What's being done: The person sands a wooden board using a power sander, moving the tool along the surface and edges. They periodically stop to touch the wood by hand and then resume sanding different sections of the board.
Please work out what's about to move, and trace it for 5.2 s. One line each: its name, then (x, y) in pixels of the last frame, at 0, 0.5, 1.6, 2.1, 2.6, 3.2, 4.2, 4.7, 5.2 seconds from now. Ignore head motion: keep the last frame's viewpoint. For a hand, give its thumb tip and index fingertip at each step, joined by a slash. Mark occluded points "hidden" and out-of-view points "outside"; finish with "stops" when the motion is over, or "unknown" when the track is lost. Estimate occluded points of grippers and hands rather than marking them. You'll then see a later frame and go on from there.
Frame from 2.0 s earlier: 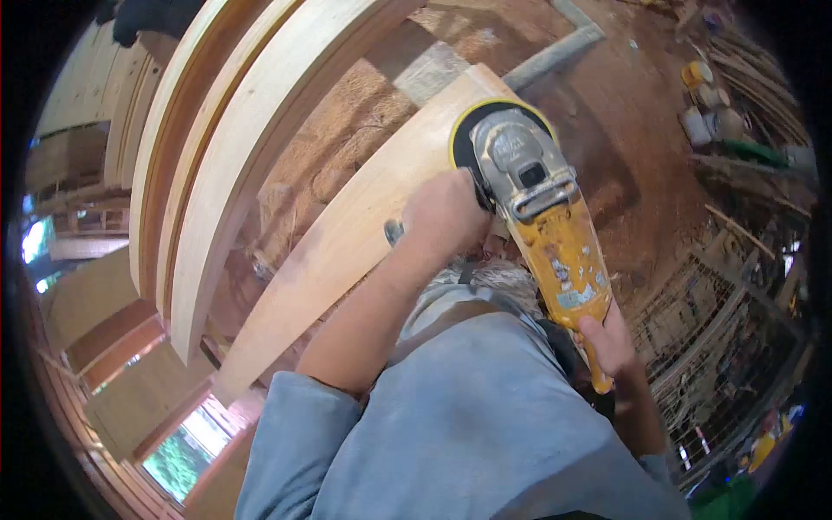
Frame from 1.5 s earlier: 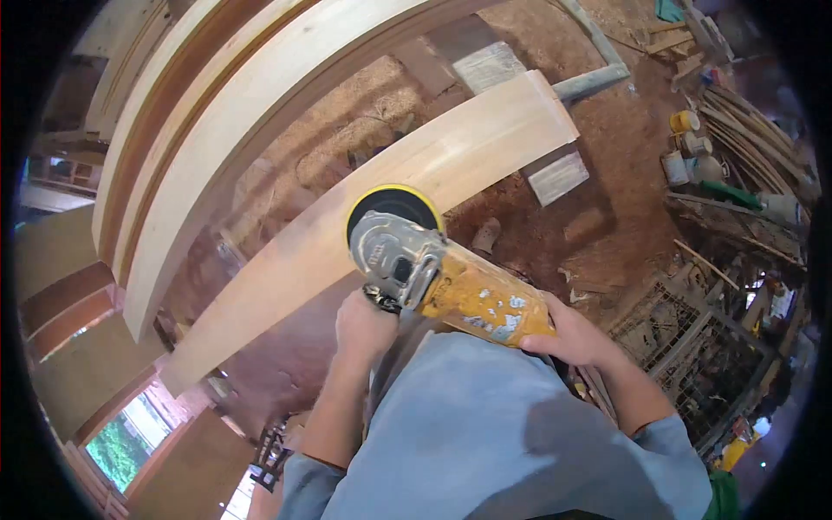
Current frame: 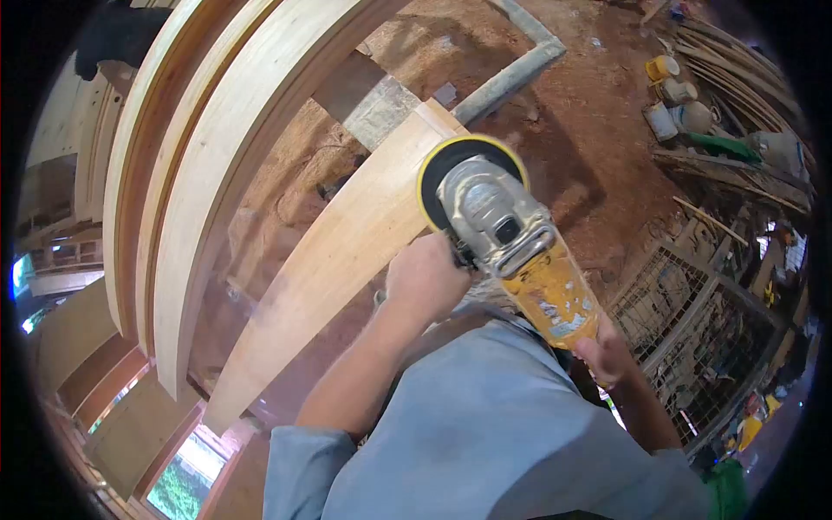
yellow and silver power sander: (524, 257) (478, 194) (394, 331) (372, 323) (342, 314) (524, 210) (607, 184) (594, 181) (601, 207)
left hand: (470, 267)/(449, 259) (418, 195)/(406, 194) (351, 352)/(343, 345) (351, 351)/(348, 346) (325, 364)/(333, 368) (443, 275)/(424, 275) (529, 174)/(496, 171) (521, 199)/(484, 196) (519, 282)/(494, 286)
right hand: (574, 340)/(572, 302) (549, 285)/(547, 250) (466, 385)/(473, 339) (454, 349)/(437, 307) (413, 333)/(403, 290) (605, 260)/(593, 223) (634, 256)/(626, 236) (629, 251)/(620, 229) (668, 257)/(644, 216)

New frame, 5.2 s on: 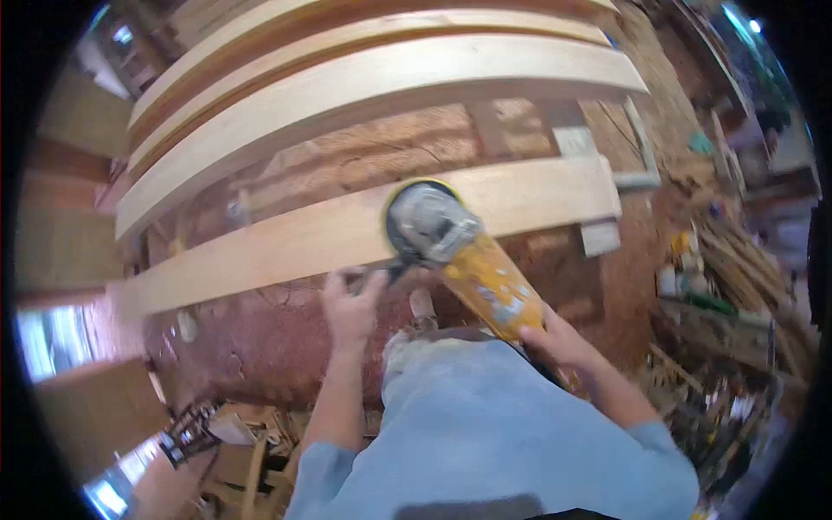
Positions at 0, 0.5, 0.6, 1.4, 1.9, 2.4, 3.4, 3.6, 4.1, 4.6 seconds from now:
yellow and silver power sander: (465, 257) (380, 280) (437, 275) (633, 217) (631, 191) (460, 225) (492, 210) (557, 199) (581, 199) (583, 203)
left hand: (380, 273)/(364, 270) (293, 292)/(295, 299) (344, 282)/(343, 286) (587, 177)/(560, 173) (575, 161)/(533, 156) (368, 242)/(330, 239) (400, 223)/(379, 229) (468, 198)/(441, 203) (507, 169)/(482, 165) (473, 155)/(455, 140)
right hand: (518, 328)/(518, 300) (433, 342)/(462, 314) (495, 340)/(511, 314) (647, 285)/(635, 282) (660, 262)/(641, 253) (530, 291)/(522, 272) (575, 295)/(566, 265) (619, 281)/(603, 267) (609, 292)/(601, 278) (601, 289)/(590, 290)

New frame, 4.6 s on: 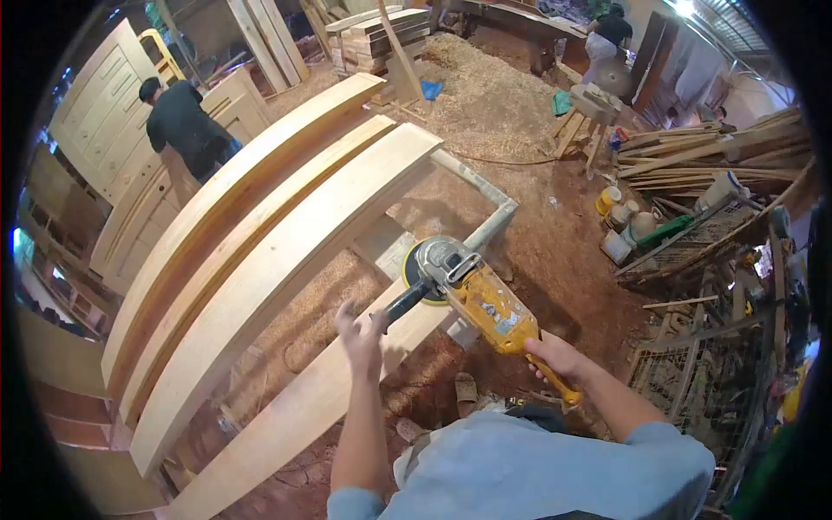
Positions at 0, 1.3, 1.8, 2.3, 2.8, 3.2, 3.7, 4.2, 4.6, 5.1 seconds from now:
yellow and silver power sander: (473, 289) (434, 308) (364, 351) (310, 407) (420, 344) (457, 305) (498, 256) (485, 266) (473, 273) (396, 348)
left hand: (374, 307)/(356, 300) (305, 359)/(323, 364) (298, 400)/(287, 408) (266, 444)/(266, 445) (347, 372)/(340, 379) (381, 317)/(368, 325) (382, 228)/(384, 230) (319, 282)/(313, 293) (415, 328)/(398, 334) (365, 389)/(358, 390)
right hand: (525, 337)/(521, 340) (495, 352)/(493, 342) (441, 394)/(440, 376) (369, 439)/(381, 405) (489, 392)/(493, 376) (511, 359)/(513, 348) (543, 300)/(538, 307) (539, 307)/(534, 313) (543, 306)/(535, 311) (481, 344)/(467, 325)

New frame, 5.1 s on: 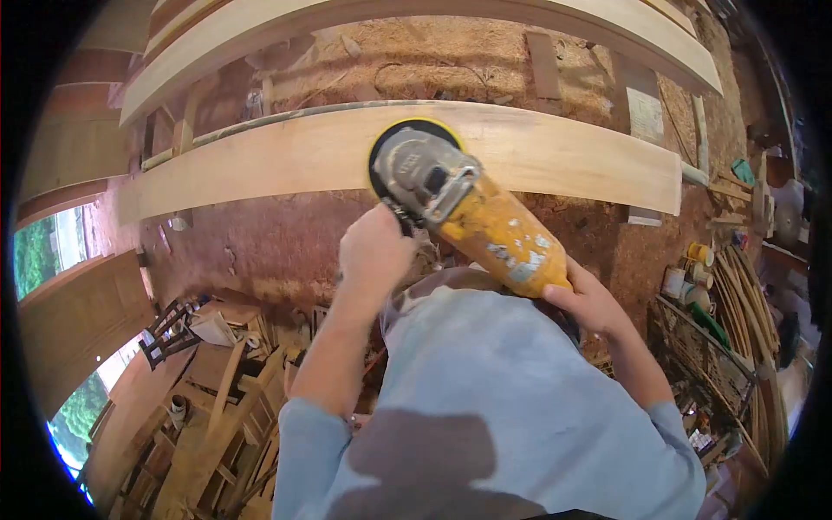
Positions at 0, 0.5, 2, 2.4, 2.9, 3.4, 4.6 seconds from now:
yellow and silver power sander: (468, 212) (351, 218) (618, 231) (557, 226) (325, 182) (260, 178) (497, 138)
left hand: (402, 230)/(393, 222) (301, 235)/(295, 238) (578, 187)/(573, 181) (496, 197)/(494, 191) (287, 192)/(283, 194) (236, 188)/(231, 196) (438, 110)/(433, 108)
right hand: (546, 287)/(543, 248) (425, 271)/(449, 224) (612, 311)/(606, 298) (562, 318)/(561, 299) (371, 241)/(408, 204) (290, 216)/(331, 178) (507, 235)/(521, 222)

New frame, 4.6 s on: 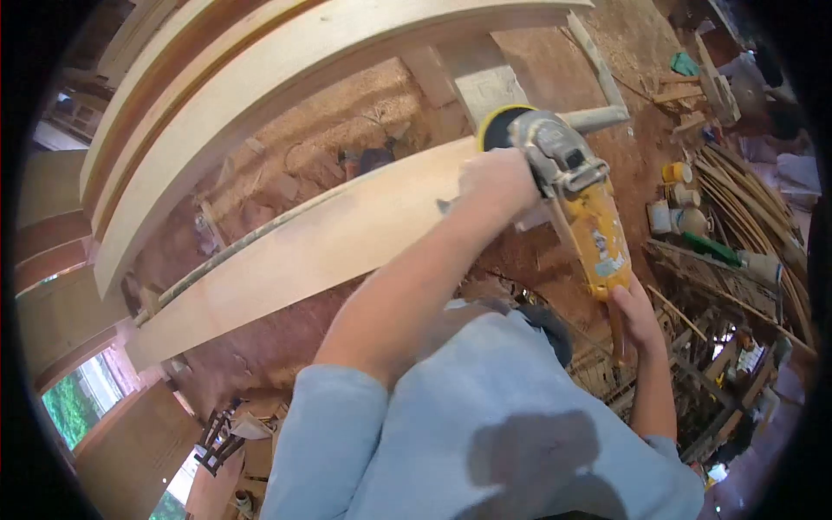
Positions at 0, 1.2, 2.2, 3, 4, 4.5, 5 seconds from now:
yellow and silver power sander: (582, 199) (220, 299) (319, 272) (387, 264) (316, 307) (277, 316) (256, 321)
left hand: (525, 183)/(512, 177) (201, 309)/(203, 306) (268, 280)/(266, 274) (333, 236)/(337, 225) (263, 316)/(259, 305) (249, 328)/(247, 326) (231, 327)/(230, 328)
right hand: (616, 284)/(606, 260) (252, 350)/(274, 312) (364, 365)/(396, 328) (400, 353)/(416, 329) (365, 381)/(387, 342) (319, 362)/(340, 325) (293, 364)/(320, 324)

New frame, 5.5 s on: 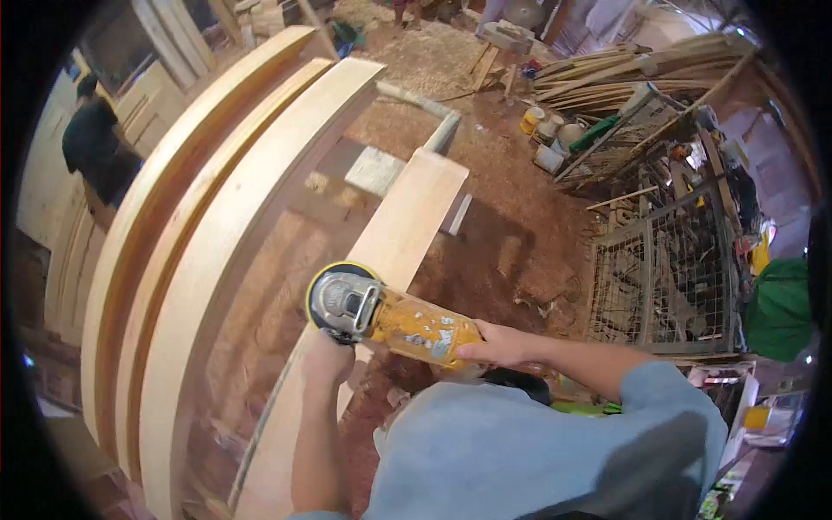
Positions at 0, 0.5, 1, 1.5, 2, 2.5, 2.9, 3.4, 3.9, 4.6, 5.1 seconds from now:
yellow and silver power sander: (393, 321) (403, 324) (366, 382) (312, 456) (295, 469) (317, 426) (317, 429) (317, 430) (317, 431) (307, 444) (312, 430)
left hand: (345, 325)/(340, 323) (365, 322)/(355, 320) (342, 398)/(339, 395) (312, 475)/(312, 474) (293, 485)/(292, 481) (301, 438)/(294, 435) (300, 443)/(289, 436) (300, 446)/(289, 439) (300, 444)/(289, 437) (292, 470)/(282, 463) (288, 490)/(282, 493)
right hand: (456, 351)/(455, 331) (434, 376)/(432, 352) (434, 407)/(427, 374) (375, 459)/(366, 436) (333, 480)/(338, 448) (359, 448)/(374, 424) (360, 451)/(378, 420) (361, 454)/(380, 421) (363, 453)/(372, 424) (352, 466)/(347, 448) (371, 463)/(363, 433)

